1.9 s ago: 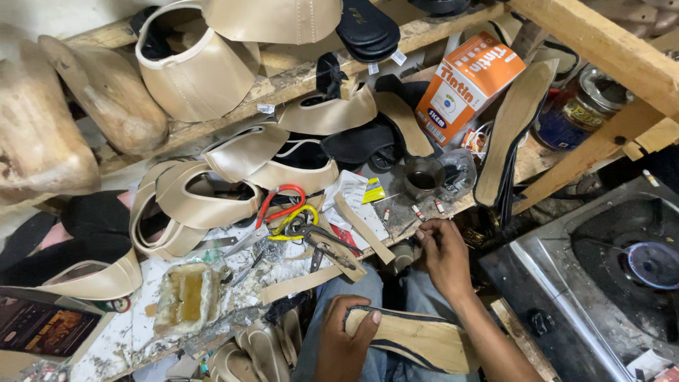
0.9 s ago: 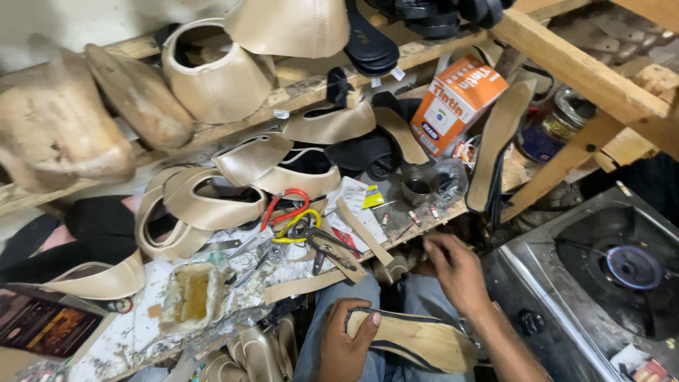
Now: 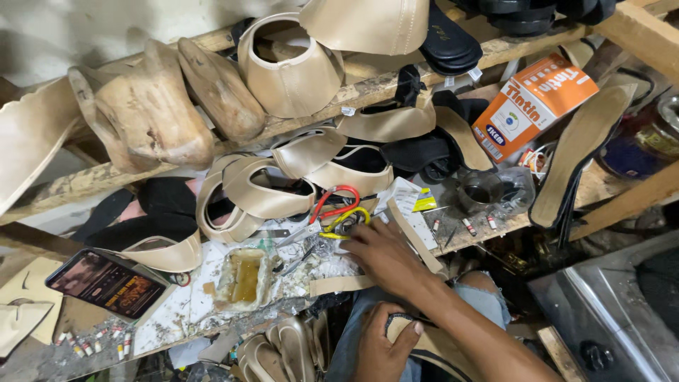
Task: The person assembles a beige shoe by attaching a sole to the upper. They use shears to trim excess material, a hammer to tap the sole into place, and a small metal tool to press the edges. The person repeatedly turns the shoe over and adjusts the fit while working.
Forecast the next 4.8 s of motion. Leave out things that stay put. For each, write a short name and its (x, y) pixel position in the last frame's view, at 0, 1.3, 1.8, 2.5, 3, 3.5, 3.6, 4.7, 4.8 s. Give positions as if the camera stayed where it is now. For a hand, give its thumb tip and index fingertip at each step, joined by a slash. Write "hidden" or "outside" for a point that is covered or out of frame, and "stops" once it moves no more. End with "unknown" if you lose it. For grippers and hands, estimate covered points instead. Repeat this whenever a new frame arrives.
wooden shoe last with insole: (430, 346) (447, 357) (461, 363) (462, 363) (456, 352) (471, 358) (477, 365) (466, 357) (463, 357)
hammer: hidden hidden hidden hidden hidden outside outside (470, 352) (480, 352)
left hand: (418, 325)/(407, 311) (420, 335)/(418, 326) (426, 338)/(422, 328) (426, 336)/(421, 326) (413, 319)/(414, 315) (438, 334)/(439, 326) (437, 335)/(438, 327) (430, 330)/(415, 305) (431, 329)/(417, 304)
right hand: (353, 264)/(342, 250) (468, 363)/(462, 352) (463, 359)/(459, 351) (442, 350)/(451, 342) (439, 374)/(450, 327) outside/(441, 352) outside outside/(472, 363) outside/(473, 355)

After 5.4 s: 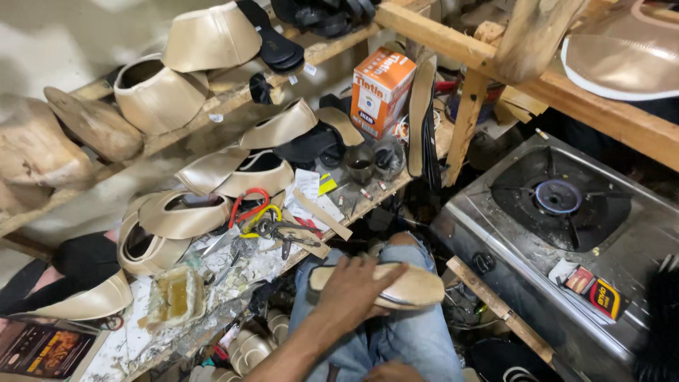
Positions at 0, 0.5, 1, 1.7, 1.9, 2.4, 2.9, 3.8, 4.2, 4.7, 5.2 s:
wooden shoe last with insole: (380, 285) (386, 267) (575, 167) (441, 269) (380, 293) (382, 298) (373, 309) (333, 282) stops
beige shoe upper: (211, 169) (211, 169) (211, 169) (211, 169) (211, 169) (211, 169) (211, 169) (246, 193) (252, 185) (159, 191) (159, 191)
beige shoe upper: (278, 126) (278, 126) (278, 126) (278, 126) (278, 126) (278, 126) (278, 126) (278, 126) (278, 126) (293, 119) (312, 178)
left hand: (387, 316)/(402, 262) (352, 237)/(404, 237) (373, 276)/(384, 274) (398, 262)/(423, 267) (363, 280)/(380, 285) (315, 303)/(327, 291) (221, 200)/(189, 180) (247, 254)/(246, 247) (233, 247)/(220, 238) (241, 206)/(209, 175) (243, 169)/(253, 162)
right hand: outside/(366, 371) (399, 331)/(413, 285) (585, 175)/(580, 175) (444, 341)/(449, 294) (438, 292)/(431, 289) (440, 282)/(437, 274) (419, 277)/(424, 264) (310, 148)/(313, 119) (292, 124)/(302, 92) (291, 104)/(305, 100) (359, 225)/(360, 219)

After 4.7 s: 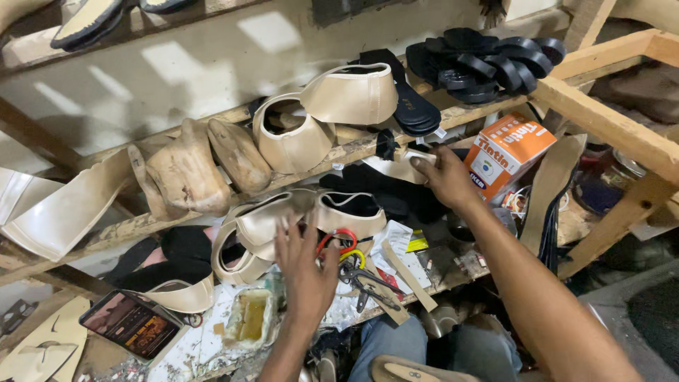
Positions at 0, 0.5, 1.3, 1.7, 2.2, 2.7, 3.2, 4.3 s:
beige shoe upper: (401, 167) (411, 236) (496, 257) (430, 159) (427, 165) stops
beige shoe upper: (350, 215) (350, 215) (350, 215) (351, 214) (335, 205) (334, 189) (343, 193) (382, 207)
left hand: (335, 248)/(314, 212) (348, 215)/(355, 205) (353, 232)/(350, 211) (360, 221)/(354, 214) (348, 221)/(340, 215) (326, 201)/(321, 193) (320, 191)/(323, 191) (327, 191)/(330, 193)
right hand: (407, 155)/(420, 152) (454, 303)/(459, 300) (543, 316)/(575, 286) (422, 202)/(433, 172) (396, 205)/(389, 187) (361, 232)/(374, 189) (362, 229)/(368, 213) (407, 233)/(432, 214)

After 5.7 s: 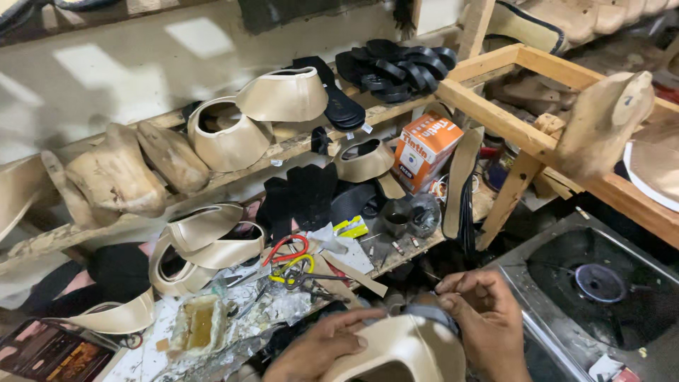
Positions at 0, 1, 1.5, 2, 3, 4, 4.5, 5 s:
beige shoe upper: (398, 352) (384, 360) hidden hidden (381, 291) (411, 272) (271, 289) (446, 345)
beige shoe upper: hidden hidden hidden hidden (332, 268) (199, 292) (277, 216) (277, 216)
small white label: (433, 293) (379, 311) (389, 230) (379, 131) (386, 118) stops
left hand: (362, 352)/(379, 320) (371, 313)/(374, 314) (352, 304)/(355, 282) (335, 360)/(345, 336) (405, 347)/(375, 276) (148, 308)/(174, 278) (320, 316)/(321, 286) (427, 315)/(428, 300)
right hand: (443, 301)/(461, 287) (397, 318)/(383, 300) (397, 234)/(392, 237) (385, 117)/(395, 127) (449, 301)/(413, 283) (473, 251)/(459, 240) (396, 266)/(347, 266) (478, 277)/(469, 265)

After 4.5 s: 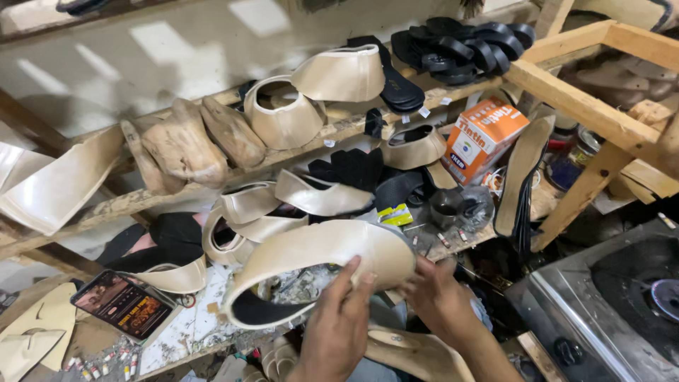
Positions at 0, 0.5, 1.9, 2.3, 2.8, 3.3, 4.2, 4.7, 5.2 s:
wooden shoe last with insole: (416, 354) (416, 354) (445, 353) (451, 353) (445, 354) (445, 354) (445, 354) (455, 358) (449, 361)
beige shoe upper: (318, 267) (497, 346) outside outside (459, 344) (459, 354) (460, 368) (461, 373) (445, 372)
left hand: (364, 299)/(370, 270) (479, 313)/(480, 297) (390, 359)/(406, 317) (392, 350)/(398, 306) (453, 321)/(455, 291) (391, 330)/(394, 290) (399, 358)/(389, 325) (401, 352)/(392, 333) (391, 362)/(383, 340)
right hand: (445, 258)/(393, 253) (537, 279)/(526, 266) outside outside outside/(545, 346) (533, 334)/(509, 330) (526, 379)/(526, 378) outside outside

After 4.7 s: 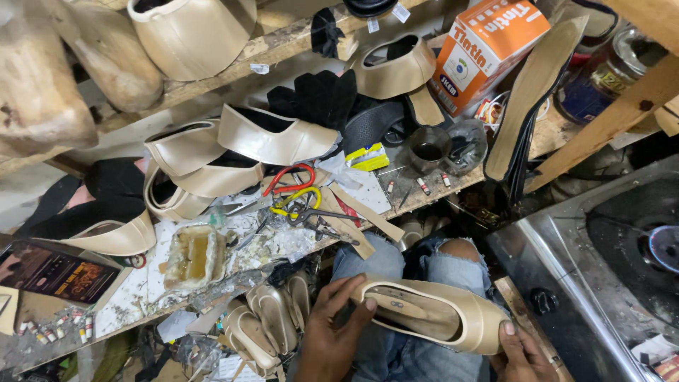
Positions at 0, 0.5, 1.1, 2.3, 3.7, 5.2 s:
wooden shoe last with insole: (424, 314) (419, 314) (436, 320) (277, 289) (339, 349) (326, 338)
metal lasting pliers: (320, 220) (320, 220) (320, 220) hidden (403, 303) (373, 288)
beige shoe upper: (433, 315) (418, 313) (437, 316) (311, 269) (375, 298) (345, 290)
left hand: (370, 305)/(362, 282) (362, 308)/(355, 287) (453, 363)/(441, 315) (299, 256)/(300, 226) (372, 316)/(386, 283) (339, 299)/(358, 258)
right hand: (507, 324)/(501, 325) (501, 335)/(490, 327) (527, 350)/(531, 341) (328, 220)/(325, 205) (401, 316)/(406, 301) (381, 318)/(388, 301)

